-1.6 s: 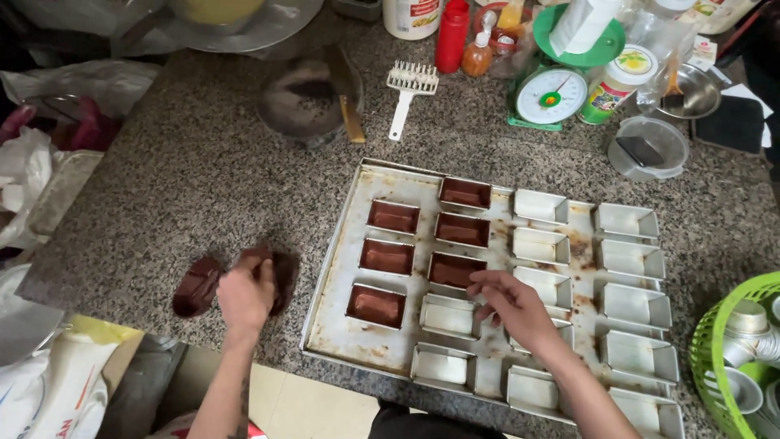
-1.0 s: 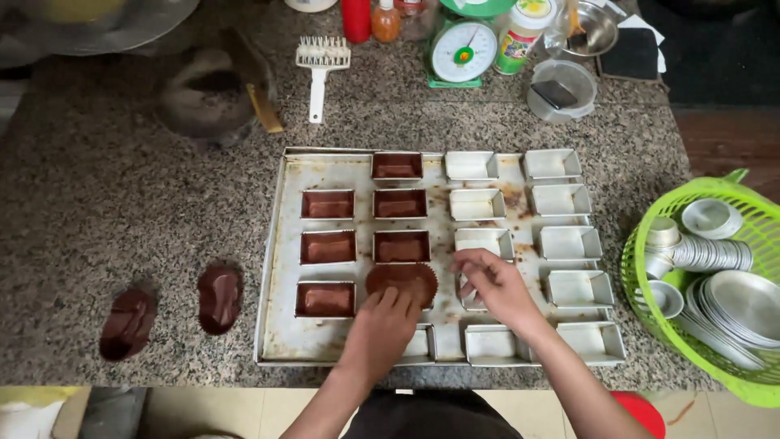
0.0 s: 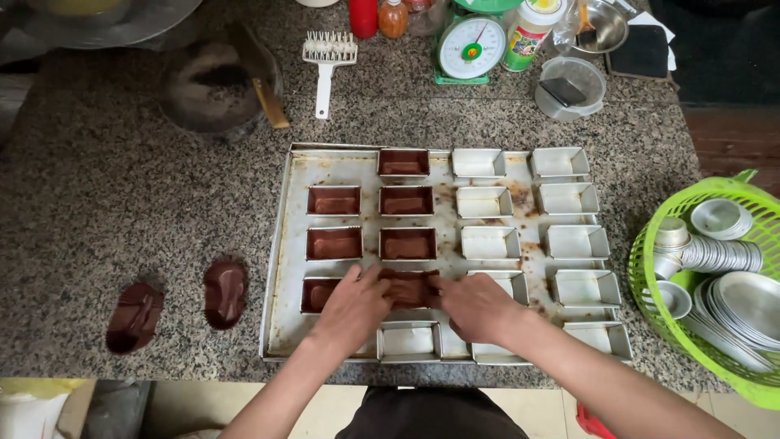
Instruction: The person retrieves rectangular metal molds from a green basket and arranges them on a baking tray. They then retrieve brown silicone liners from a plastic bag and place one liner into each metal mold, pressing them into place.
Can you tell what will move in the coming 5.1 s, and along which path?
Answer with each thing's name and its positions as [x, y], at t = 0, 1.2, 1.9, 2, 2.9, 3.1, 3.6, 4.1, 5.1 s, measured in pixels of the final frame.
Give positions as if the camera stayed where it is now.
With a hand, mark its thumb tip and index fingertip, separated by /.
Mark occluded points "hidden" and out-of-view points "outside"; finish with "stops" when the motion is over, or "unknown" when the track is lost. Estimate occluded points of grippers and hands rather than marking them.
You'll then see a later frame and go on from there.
left hand: [373, 306]/[380, 309] [376, 305]/[378, 309] [377, 309]/[384, 306] [377, 306]/[381, 308] [381, 312]/[389, 301] [379, 315]/[383, 310] [380, 307]/[380, 308] [378, 312]/[381, 308] [238, 300]/[237, 302]
right hand: [455, 316]/[448, 311] [451, 319]/[441, 309] [455, 321]/[441, 308] [455, 321]/[432, 304] [452, 323]/[431, 306] [451, 324]/[431, 307] [438, 314]/[428, 287] [448, 278]/[426, 267] [444, 290]/[427, 278]

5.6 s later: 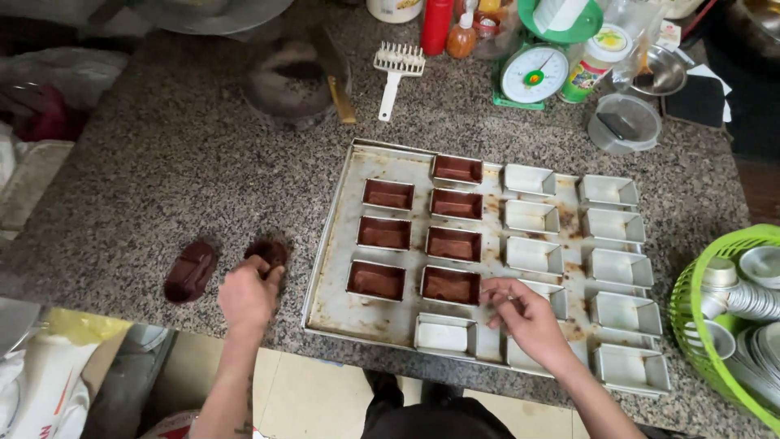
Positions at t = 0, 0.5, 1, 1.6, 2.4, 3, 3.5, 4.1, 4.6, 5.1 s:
brown fluted liner: hidden hidden [274, 262] [293, 241] [452, 330] stops
left hand: [280, 269]/[269, 274] [298, 270]/[283, 282] [276, 281]/[275, 280] [305, 266]/[308, 262] [420, 354]/[443, 342] [417, 336]/[415, 346] [417, 338]/[415, 350] [416, 338]/[418, 346] [417, 338]/[422, 341] [419, 340]/[415, 346]
right hand: [498, 298]/[483, 288] [530, 308]/[513, 296] [504, 297]/[489, 285] [515, 302]/[502, 291] [502, 350]/[477, 333] [491, 367]/[477, 356] [486, 369]/[473, 355] [484, 361]/[466, 350] [489, 368]/[468, 350] [486, 368]/[468, 353]

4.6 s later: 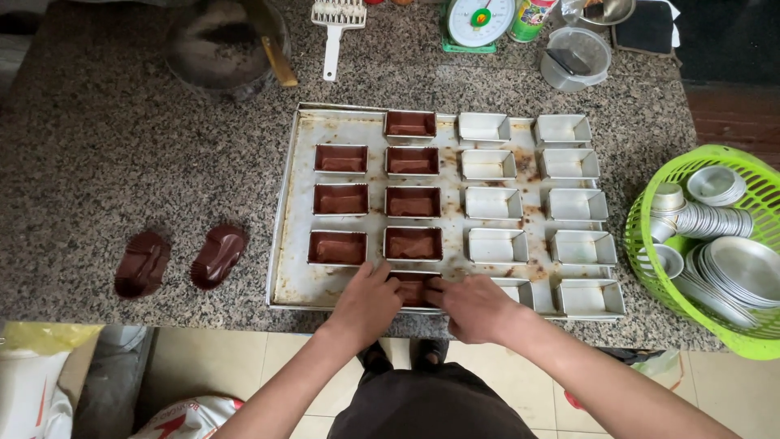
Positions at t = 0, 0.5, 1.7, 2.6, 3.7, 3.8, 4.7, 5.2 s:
left hand: [385, 300]/[390, 302] [385, 302]/[383, 308] [388, 301]/[384, 304] [391, 305]/[389, 307] [392, 306]/[388, 308] [390, 308]/[391, 306] [241, 256]/[238, 251] [227, 271]/[225, 273]
right hand: [457, 320]/[437, 305] [455, 320]/[437, 308] [455, 322]/[438, 310] [443, 314]/[429, 290] [449, 289]/[428, 276] [453, 274]/[434, 268] [459, 258]/[443, 242] [519, 252]/[508, 249]

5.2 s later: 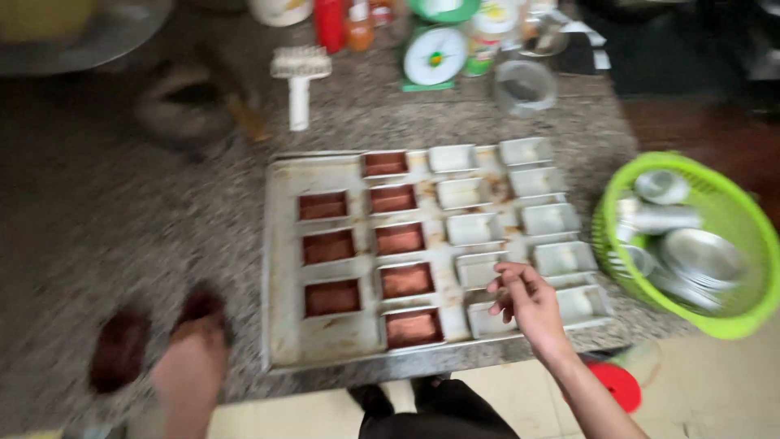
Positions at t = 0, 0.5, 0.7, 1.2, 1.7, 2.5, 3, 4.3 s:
brown fluted liner: hidden hidden hidden hidden hidden hidden [567, 242] [407, 166]
stack of brown liners: [201, 313] [305, 260] [355, 234] [423, 253] [353, 314] [503, 215] [575, 233] [561, 220]
green basket of metal molds: [686, 244] [691, 243] [684, 209] [664, 162] [655, 165] stops
right hand: [511, 275]/[499, 273] [685, 303]/[665, 300] [685, 270]/[664, 269] [626, 217]/[579, 228] [611, 186]/[565, 204] [562, 226]/[551, 214] [595, 229]/[573, 209] [569, 237]/[596, 206]

